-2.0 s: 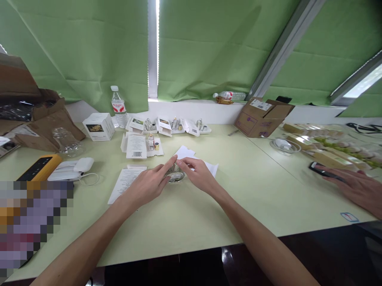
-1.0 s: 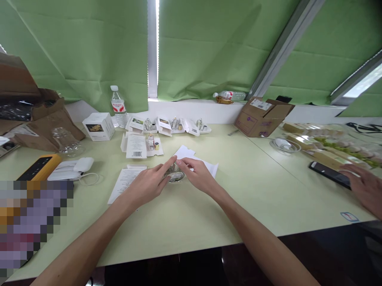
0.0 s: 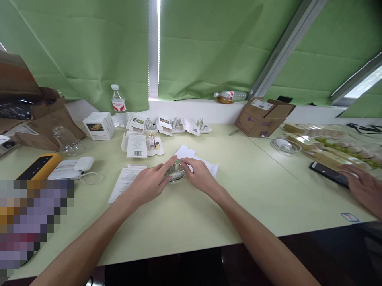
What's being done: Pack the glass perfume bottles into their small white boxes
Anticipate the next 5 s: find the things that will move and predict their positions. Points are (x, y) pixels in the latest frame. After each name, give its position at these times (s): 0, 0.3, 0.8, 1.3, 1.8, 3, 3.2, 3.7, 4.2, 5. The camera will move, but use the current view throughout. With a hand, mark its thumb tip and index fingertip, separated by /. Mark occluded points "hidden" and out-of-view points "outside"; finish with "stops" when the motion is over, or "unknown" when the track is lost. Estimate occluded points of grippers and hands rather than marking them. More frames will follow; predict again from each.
round glass perfume bottle: (175, 172) (175, 172) (176, 172) (173, 169) (169, 166) (169, 165) (170, 164) (169, 172) hidden hidden
white cardboard box insert: (193, 158) (193, 158) (193, 158) (195, 159) (194, 158) (200, 136) (193, 139) (176, 152) (176, 156) (175, 160)
left hand: (170, 178)/(175, 157) (169, 177)/(175, 157) (169, 177)/(175, 157) (168, 174)/(170, 153) (164, 170)/(166, 160) (167, 167)/(166, 155) (169, 167)/(169, 154) (150, 156)/(166, 157) (157, 158)/(158, 151) (157, 154)/(159, 150)
right hand: (183, 163)/(177, 165) (185, 168)/(182, 166) (184, 172)/(187, 169) (190, 172)/(192, 172) (188, 169)/(194, 165) (210, 150)/(205, 148) (202, 155)/(198, 151) (184, 170)/(174, 165) (180, 177)/(169, 168) (197, 179)/(194, 189)

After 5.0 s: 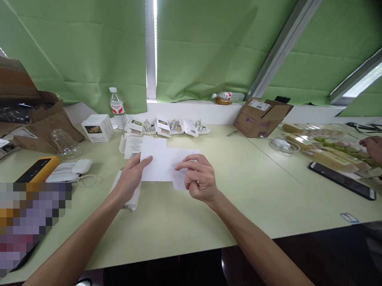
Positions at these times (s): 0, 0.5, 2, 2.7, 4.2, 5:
white cardboard box insert: (169, 162) (168, 162) (167, 160) (177, 163) stops
left hand: (154, 156)/(156, 152) (152, 155)/(155, 149) (130, 146)/(159, 151) (161, 164)/(169, 161) (171, 173)/(173, 166) (171, 172)/(173, 165)
right hand: (194, 181)/(190, 190) (195, 173)/(190, 183) (182, 162)/(180, 163) (182, 164)/(179, 164) (180, 169)/(183, 174) (180, 170)/(176, 169)

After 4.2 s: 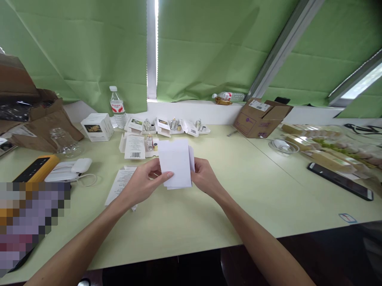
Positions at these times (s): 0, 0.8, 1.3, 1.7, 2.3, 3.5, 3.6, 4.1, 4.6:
right hand: (181, 169)/(183, 174) (180, 170)/(176, 169) (180, 171)/(176, 170) (181, 171)/(177, 171) (181, 168)/(178, 171) (188, 156)/(187, 175) (188, 155)/(186, 175) (184, 159)/(183, 174) (177, 168)/(174, 168)

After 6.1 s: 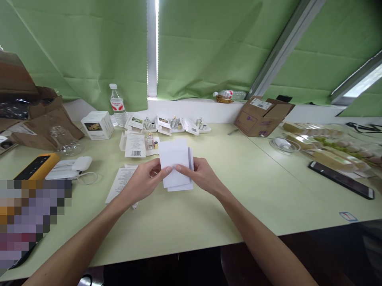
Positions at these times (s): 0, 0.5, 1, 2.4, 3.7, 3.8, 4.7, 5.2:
white cardboard box insert: (176, 164) (176, 164) (176, 164) (179, 162) (189, 156) (192, 155) (192, 153) (177, 160)
small white printed perfume box: (121, 183) (121, 183) (121, 183) (130, 187) (139, 176) (140, 176) (162, 185) (163, 189)
left hand: (171, 169)/(171, 171) (172, 168)/(172, 169) (172, 168)/(173, 168) (138, 154)/(132, 162) (138, 150)/(134, 155) (139, 151)/(136, 155) (163, 170)/(165, 157) (158, 174)/(166, 166)
right hand: (177, 166)/(174, 168) (177, 166)/(176, 169) (177, 166)/(175, 169) (182, 162)/(181, 169) (191, 155)/(189, 160) (195, 153)/(193, 159) (196, 152)/(193, 149) (183, 161)/(183, 162)

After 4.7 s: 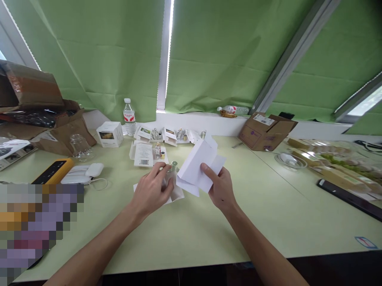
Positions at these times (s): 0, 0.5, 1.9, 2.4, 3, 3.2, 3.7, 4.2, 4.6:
white cardboard box insert: (199, 165) (185, 171) (186, 169) (186, 169) (185, 170) (184, 171) stops
small white printed perfume box: (170, 195) (171, 199) (171, 192) (168, 193) (168, 194) (166, 195) (163, 196) (160, 199) (155, 201)
left hand: (171, 180)/(172, 168) (166, 184)/(173, 176) (165, 175)/(174, 165) (163, 174)/(172, 167) (161, 174)/(168, 163) (160, 175)/(164, 161) (160, 176)/(163, 173) (159, 175)/(162, 167) (162, 170)/(163, 167)
right hand: (203, 164)/(200, 161) (191, 173)/(190, 173) (189, 172)/(185, 173) (189, 175)/(186, 178) (187, 176)/(186, 183) (186, 177)/(184, 183) (186, 177)/(182, 180) (185, 178)/(180, 177) (185, 178)/(180, 176)

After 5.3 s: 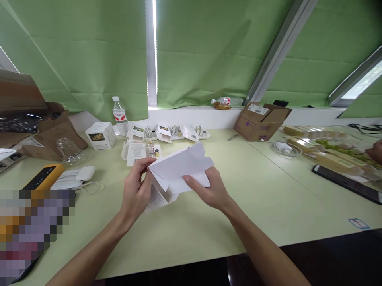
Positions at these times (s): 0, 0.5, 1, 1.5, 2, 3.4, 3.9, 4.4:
left hand: (153, 169)/(156, 162) (154, 171)/(162, 161) (152, 169)/(162, 166) (154, 170)/(161, 166) (154, 170)/(161, 166) (160, 174)/(167, 168) (161, 174)/(169, 166) (157, 170)/(165, 166)
right hand: (186, 176)/(192, 186) (186, 176)/(186, 179) (186, 177)/(186, 181) (185, 179)/(186, 182) (184, 185)/(184, 182) (181, 193)/(181, 188) (183, 188)/(181, 188) (191, 171)/(191, 155)

